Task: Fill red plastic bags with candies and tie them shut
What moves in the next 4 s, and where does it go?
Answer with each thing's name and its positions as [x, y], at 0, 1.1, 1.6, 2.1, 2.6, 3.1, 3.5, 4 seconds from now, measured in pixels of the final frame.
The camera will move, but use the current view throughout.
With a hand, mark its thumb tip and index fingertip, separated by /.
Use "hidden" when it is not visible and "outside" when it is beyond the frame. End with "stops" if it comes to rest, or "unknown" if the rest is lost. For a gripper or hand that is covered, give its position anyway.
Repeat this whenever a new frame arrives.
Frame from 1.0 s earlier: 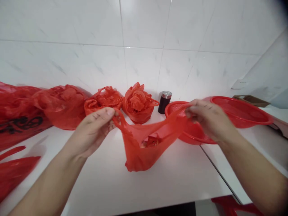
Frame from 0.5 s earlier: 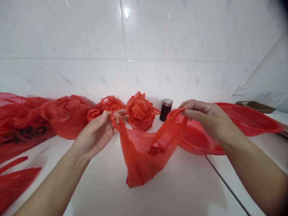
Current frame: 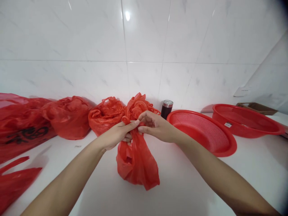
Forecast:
small red plastic bag of candies: [137, 161] [138, 161] [140, 168] [143, 161] [142, 162] [142, 158] [144, 158] [146, 156]
left hand: [141, 122]/[138, 134] [115, 154]/[116, 165] [134, 148]/[136, 155] [133, 145]/[131, 148] [130, 146]/[129, 149] [121, 143]/[124, 149] [140, 143]/[141, 145] [141, 141]/[139, 148]
right hand: [138, 128]/[137, 125] [161, 145]/[163, 153] [146, 159]/[148, 158] [161, 157]/[159, 155] [157, 154]/[165, 165] [165, 145]/[161, 151] [148, 152]/[147, 149] [157, 154]/[154, 152]

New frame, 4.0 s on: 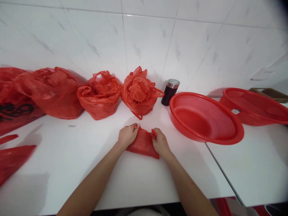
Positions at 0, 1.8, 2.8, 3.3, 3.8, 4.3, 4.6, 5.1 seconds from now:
small red plastic bag of candies: [143, 143] [146, 144] outside stops
wide red bag stuffed with bags: [100, 97] [100, 97] [100, 97] [103, 95] [89, 112] [70, 136] [84, 124] [98, 99]
round red bag stuffed with bags: [140, 92] [140, 92] [140, 92] [140, 92] [135, 94] [123, 95] [142, 80] [151, 88]
left hand: [138, 125]/[137, 131] [141, 139]/[143, 136] [49, 134]/[42, 125] [98, 109]/[93, 103] unknown
right hand: [155, 138]/[152, 136] [157, 134]/[163, 135] [151, 136]/[153, 136] [153, 134]/[154, 134] [141, 104]/[147, 95] [141, 92]/[143, 91] [158, 85]/[162, 84] [165, 98]/[168, 99]

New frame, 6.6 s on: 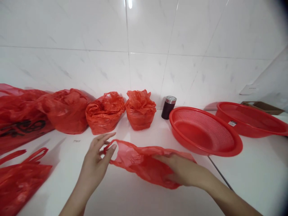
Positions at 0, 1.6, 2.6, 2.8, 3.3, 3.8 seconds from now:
red plastic bag with loop handles: [148, 165] [171, 167] [222, 186] [196, 194] [162, 188] [162, 181]
red colander basket with sticker: [251, 119] [257, 119] [220, 128] [199, 142] [216, 143] [197, 146]
pink candy packet with heart design: hidden hidden [216, 156] [216, 156] [216, 156] [183, 154]
left hand: [113, 146]/[112, 135] [143, 154]/[147, 149] [179, 162]/[186, 153] [157, 173]/[162, 164] [135, 179]/[139, 163] [140, 153]/[144, 144]
right hand: [169, 171]/[158, 153] [248, 129]/[257, 128] [264, 161]/[257, 154] [246, 174]/[237, 166] [211, 169]/[212, 164] [186, 162]/[175, 143]

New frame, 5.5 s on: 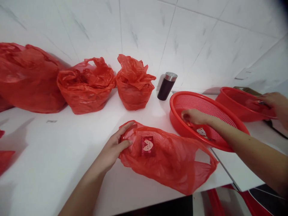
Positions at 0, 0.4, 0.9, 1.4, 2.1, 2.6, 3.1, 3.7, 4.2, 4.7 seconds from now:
red plastic bag with loop handles: [164, 157] [165, 157] [166, 158] [166, 160] [166, 161] [161, 153] [162, 154] [162, 156] [159, 149] [160, 149]
small red candy with yellow lettering: hidden [172, 122] [150, 157] stops
dark wrapped candy: hidden hidden hidden hidden [165, 136] [160, 155] stops
red and white snack packet: [202, 132] hidden hidden hidden hidden hidden [195, 124] [169, 133] [156, 144] [156, 144]

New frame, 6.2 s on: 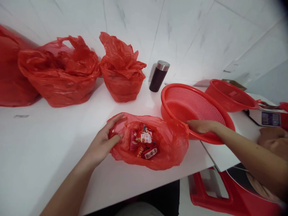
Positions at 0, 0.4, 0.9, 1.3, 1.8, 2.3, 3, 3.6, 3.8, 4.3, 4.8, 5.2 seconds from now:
red plastic bag with loop handles: [148, 143] [147, 144] [145, 142] [146, 141] [150, 145] [137, 142] hidden hidden hidden [135, 162] [128, 134] [129, 127]
red colander basket with sticker: [197, 113] [197, 113] [200, 116] [203, 105] [206, 107] stops
left hand: [124, 131]/[124, 115] [123, 131]/[122, 115] [125, 128]/[121, 114] [122, 126]/[111, 108] [109, 133]/[104, 136] unknown

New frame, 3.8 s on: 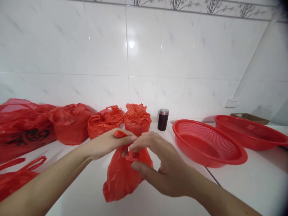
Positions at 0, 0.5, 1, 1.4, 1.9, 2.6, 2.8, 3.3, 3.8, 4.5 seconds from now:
red plastic bag with loop handles: [124, 174] [138, 173] [138, 163] [140, 160] [138, 158] [141, 159] [141, 161] [141, 158] [143, 158] [76, 171]
left hand: [137, 139]/[137, 151] [133, 143]/[143, 139] [111, 156]/[109, 166] [132, 145]/[132, 144] [127, 147]/[127, 149] [135, 149]/[134, 151] [136, 148]/[135, 148] [131, 135]/[131, 140] [125, 139]/[126, 134] [77, 158]/[76, 161]
right hand: [138, 153]/[133, 144] [139, 143]/[135, 145] [164, 147]/[166, 154] [145, 159]/[145, 151] [152, 153]/[154, 155] [152, 156]/[153, 156] [151, 155]/[156, 158] [155, 147]/[159, 156] [164, 141]/[167, 149] [162, 147]/[163, 148]

